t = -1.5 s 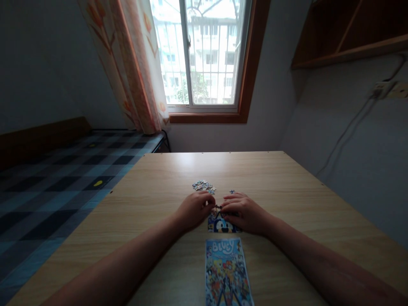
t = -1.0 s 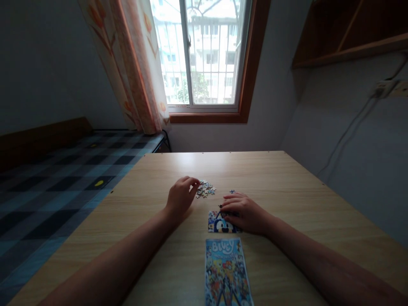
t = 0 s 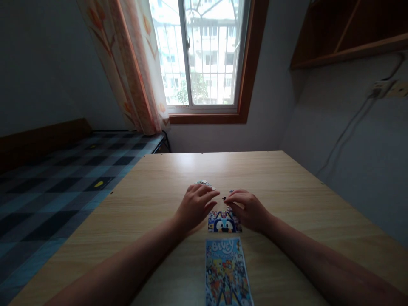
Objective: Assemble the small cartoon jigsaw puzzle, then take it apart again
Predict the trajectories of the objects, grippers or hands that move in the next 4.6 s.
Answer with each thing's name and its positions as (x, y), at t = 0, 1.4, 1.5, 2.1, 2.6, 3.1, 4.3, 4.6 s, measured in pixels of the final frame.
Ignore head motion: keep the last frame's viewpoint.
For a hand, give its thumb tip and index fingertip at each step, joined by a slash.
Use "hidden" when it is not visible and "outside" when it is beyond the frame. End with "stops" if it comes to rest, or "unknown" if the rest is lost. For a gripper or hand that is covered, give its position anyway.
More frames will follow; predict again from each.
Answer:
small jigsaw piece: hidden (230, 208) (230, 209) (229, 209) (225, 203) (224, 209) (225, 201) (224, 204)
left hand: (215, 200)/(218, 194) (194, 189)/(201, 183) (196, 188)/(203, 183) (223, 219)/(225, 219) (223, 211)/(224, 206) (221, 208)/(220, 211) (222, 206)/(221, 196) (224, 210)/(224, 206)
right hand: (228, 204)/(224, 206) (234, 211)/(236, 215) (234, 211)/(234, 213) (235, 211)/(231, 212) (229, 207)/(229, 207) (226, 211)/(225, 212) (226, 202)/(226, 200) (223, 206)/(224, 204)

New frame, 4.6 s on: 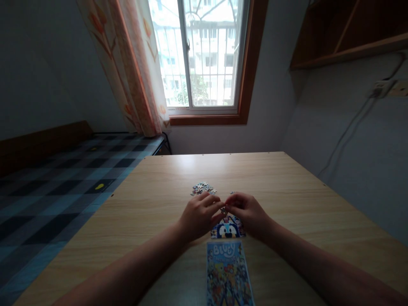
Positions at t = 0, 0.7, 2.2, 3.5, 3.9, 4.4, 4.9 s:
small jigsaw piece: (233, 194) (233, 194) hidden (223, 208) (197, 186) hidden hidden
small jigsaw piece: (233, 200) (233, 200) (233, 200) hidden (232, 198) (226, 203) (221, 206)
left hand: (225, 213)/(225, 209) (195, 186)/(196, 182) (219, 216)/(224, 217) (220, 206)/(222, 209) (196, 184)/(198, 183) (219, 204)/(222, 198) (219, 207)/(221, 202)
right hand: (224, 209)/(225, 207) (244, 196)/(237, 192) (232, 202)/(229, 197) (227, 210)/(224, 210) (234, 199)/(227, 197) (228, 203)/(226, 196) (226, 207)/(223, 191)

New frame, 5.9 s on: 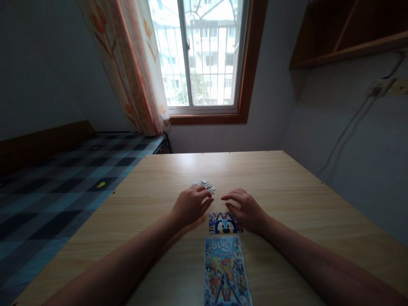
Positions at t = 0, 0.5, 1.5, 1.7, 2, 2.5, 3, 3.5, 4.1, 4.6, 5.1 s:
dark jigsaw piece: hidden hidden hidden (219, 215) (219, 211) (218, 206) (217, 203) (219, 204) (195, 183) hidden hidden
dark jigsaw piece: hidden hidden hidden hidden (224, 211) (223, 206) (226, 203) (222, 204) (226, 192) (222, 200) (205, 191)
left hand: (211, 198)/(210, 199) (216, 220)/(210, 217) (212, 217)/(211, 216) (212, 215)/(212, 215) (214, 211)/(213, 212) (215, 205)/(214, 207) (211, 204)/(213, 206) (217, 204)/(218, 207) (195, 183)/(196, 182) (215, 199)/(215, 193) (206, 190)/(205, 192)
right hand: (228, 203)/(222, 201) (230, 205)/(223, 204) (226, 216)/(223, 216) (227, 216)/(224, 218) (226, 212)/(223, 215) (226, 206)/(223, 208) (229, 203)/(224, 203) (223, 205)/(223, 207) (230, 192)/(231, 195) (227, 199)/(226, 202) (229, 197)/(226, 196)

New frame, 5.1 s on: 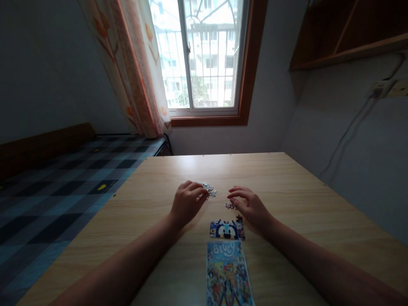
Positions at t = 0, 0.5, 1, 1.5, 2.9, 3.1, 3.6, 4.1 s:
dark jigsaw piece: (207, 194) (192, 187) hidden hidden hidden hidden hidden hidden
small jigsaw piece: (233, 207) (233, 207) (233, 205) (232, 206) (225, 203) (223, 208) (191, 189) hidden
left hand: (208, 193)/(206, 195) (189, 185)/(192, 187) (188, 189)/(191, 184) (190, 198)/(199, 184) (219, 209)/(222, 204) (219, 209)/(220, 211) (190, 188)/(189, 190) (189, 188)/(191, 187)
right hand: (231, 200)/(228, 199) (237, 197)/(233, 199) (234, 208)/(229, 203) (236, 206)/(232, 207) (230, 203)/(227, 204) (227, 208)/(224, 209) (230, 211)/(226, 207) (229, 211)/(226, 208)

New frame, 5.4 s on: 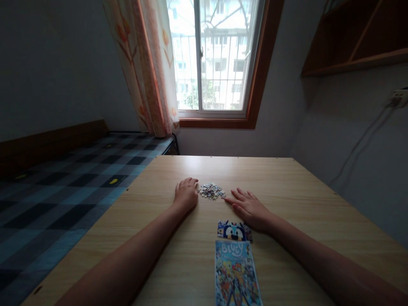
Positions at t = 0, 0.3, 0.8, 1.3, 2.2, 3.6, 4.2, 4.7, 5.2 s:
partly assembled cartoon jigsaw: (234, 231) (234, 231) (234, 231) (234, 231) (235, 220) (237, 226) (237, 228) (237, 226) (235, 219)
left hand: (194, 187)/(198, 183) (198, 187)/(199, 183) (209, 192)/(205, 182) (223, 208)/(220, 197) (228, 221)/(226, 215) (227, 223)/(231, 220) (226, 225)/(230, 221) (227, 220)/(229, 218) (227, 211)/(229, 213)
right hand: (232, 206)/(225, 199) (228, 199)/(222, 193) (228, 199)/(220, 193) (240, 203)/(234, 200) (245, 225)/(236, 208) (249, 230)/(246, 217) (250, 231)/(246, 217) (249, 223)/(241, 214) (245, 211)/(241, 211)

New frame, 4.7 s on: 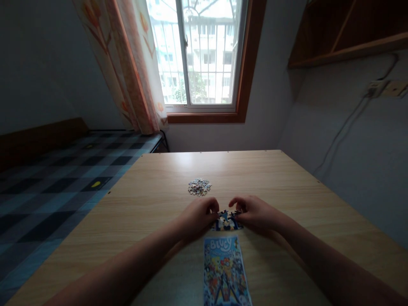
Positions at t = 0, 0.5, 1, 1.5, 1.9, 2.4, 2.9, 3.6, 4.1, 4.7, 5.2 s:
partly assembled cartoon jigsaw: (226, 222) (224, 215) (224, 215) (224, 216) (224, 216) (224, 216) (224, 216) (227, 208) (229, 216) (225, 218) (225, 218)
blue jigsaw fragment: hidden (219, 208) (217, 203) (217, 200) (213, 203) (219, 203) (227, 193) (225, 195) (225, 195) (225, 195) (206, 193)
light blue jigsaw fragment: hidden (229, 208) (231, 203) (229, 200) (221, 200) (221, 200) (221, 200) (221, 200) (221, 200) (221, 200) (204, 197)
left hand: (215, 217)/(217, 215) (215, 207)/(218, 210) (214, 203)/(217, 205) (213, 199)/(217, 202) (209, 201)/(215, 202) (218, 202)/(222, 202) (213, 199)/(217, 197) (213, 210)/(224, 209) (222, 218)/(221, 225) (196, 187)/(202, 188) (184, 180)/(190, 181)
right hand: (238, 218)/(230, 209) (233, 206)/(230, 207) (233, 202)/(232, 206) (237, 193)/(229, 190) (237, 193)/(230, 185) (221, 207)/(221, 206) (232, 193)/(228, 196) (241, 200)/(234, 204) (237, 201)/(227, 199) (229, 202)/(225, 186) (207, 194)/(210, 179)

